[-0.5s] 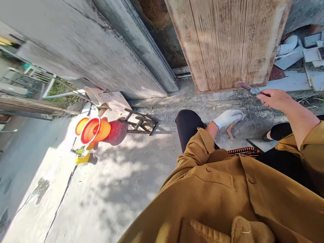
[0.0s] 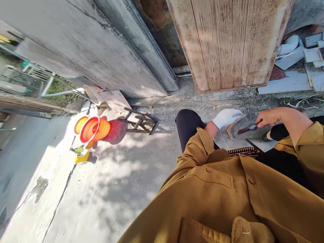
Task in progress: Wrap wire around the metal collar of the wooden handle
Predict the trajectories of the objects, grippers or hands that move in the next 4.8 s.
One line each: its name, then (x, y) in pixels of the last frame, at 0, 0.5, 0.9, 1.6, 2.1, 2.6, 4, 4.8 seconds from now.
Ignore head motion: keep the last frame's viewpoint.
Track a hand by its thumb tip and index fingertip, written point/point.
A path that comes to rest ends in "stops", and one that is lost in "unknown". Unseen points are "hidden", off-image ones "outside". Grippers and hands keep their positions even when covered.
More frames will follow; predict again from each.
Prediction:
wooden handle with wire-wrapped collar: (252, 127) (257, 92) (251, 126) (259, 96) (254, 92) (250, 121) (255, 91) (246, 114)
right hand: (255, 127)/(262, 126) (256, 97)/(260, 100) (256, 128)/(260, 127) (257, 102)/(261, 104) (251, 99)/(255, 102) (254, 128)/(257, 128) (253, 97)/(256, 100) (250, 118)/(252, 118)

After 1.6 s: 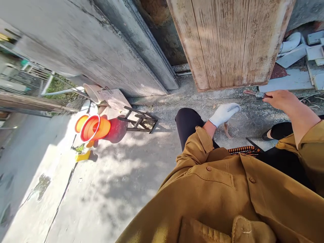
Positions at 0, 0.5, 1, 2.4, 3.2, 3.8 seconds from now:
wooden handle with wire-wrapped collar: (259, 95) (254, 90) (250, 120) (255, 90) (246, 113) (251, 119)
left hand: (237, 109)/(240, 112) (237, 110)/(239, 112) (240, 117)/(241, 119) (243, 116)/(244, 120) (237, 110)/(239, 112) (239, 114)/(242, 115)
right hand: (258, 101)/(262, 103) (252, 98)/(256, 100) (254, 127)/(258, 127) (254, 96)/(256, 98) (250, 117)/(253, 117) (252, 121)/(257, 120)

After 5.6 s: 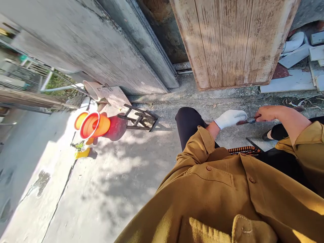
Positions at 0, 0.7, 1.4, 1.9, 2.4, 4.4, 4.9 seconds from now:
wooden handle with wire-wrapped collar: (251, 120) (254, 90) (248, 114) (252, 107) (252, 101) (259, 89) (251, 123)
left hand: (245, 117)/(247, 119) (245, 114)/(245, 117) (239, 109)/(241, 111) (245, 117)/(247, 120) (241, 111)/(242, 115) (244, 114)/(245, 118) (241, 113)/(244, 115)
right hand: (252, 123)/(258, 122) (251, 97)/(256, 101) (252, 119)/(252, 119) (251, 113)/(257, 113) (252, 107)/(256, 109) (256, 97)/(259, 100) (255, 127)/(260, 126)

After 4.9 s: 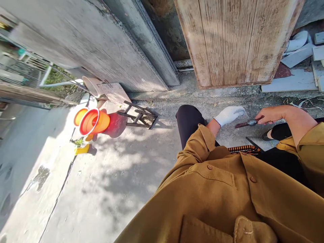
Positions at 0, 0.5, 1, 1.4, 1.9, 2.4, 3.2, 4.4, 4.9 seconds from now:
wooden handle with wire-wrapped collar: (252, 122) (260, 96) (257, 102) (258, 97) (254, 111) (256, 112) (261, 95) (254, 122) (274, 79)
left hand: (242, 113)/(244, 115) (246, 113)/(247, 117) (245, 112)/(246, 116) (247, 116)/(249, 119) (245, 110)/(246, 114) (242, 111)/(244, 115) (246, 112)/(246, 117) (244, 116)/(245, 119) (248, 112)/(247, 116)
right hand: (255, 126)/(261, 126) (258, 103)/(264, 105) (257, 108)/(259, 109) (259, 102)/(262, 103) (256, 118)/(261, 119) (256, 115)/(263, 115) (260, 98)/(265, 102) (256, 124)/(261, 123) (267, 87)/(271, 90)

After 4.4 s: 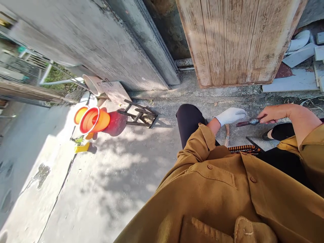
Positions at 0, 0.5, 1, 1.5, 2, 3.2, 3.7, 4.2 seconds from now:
wooden handle with wire-wrapped collar: (254, 122) (275, 79) (254, 122) (258, 96) (258, 102) (265, 85) (256, 118) hidden
left hand: (245, 116)/(245, 118) (249, 111)/(248, 116) (240, 104)/(241, 109) (245, 112)/(246, 116) (244, 108)/(245, 111) (246, 109)/(246, 113) (247, 116)/(245, 120) (253, 105)/(249, 111)
right hand: (257, 124)/(262, 123) (268, 87)/(272, 90) (259, 126)/(262, 126) (260, 102)/(264, 103) (259, 109)/(262, 112) (261, 94)/(264, 98) (258, 121)/(263, 121) unknown

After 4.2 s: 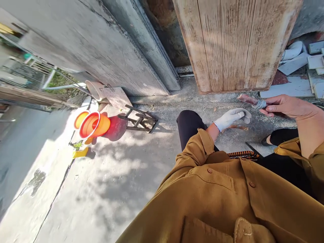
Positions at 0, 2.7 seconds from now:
left hand: (250, 112)/(247, 117) (243, 100)/(244, 104)

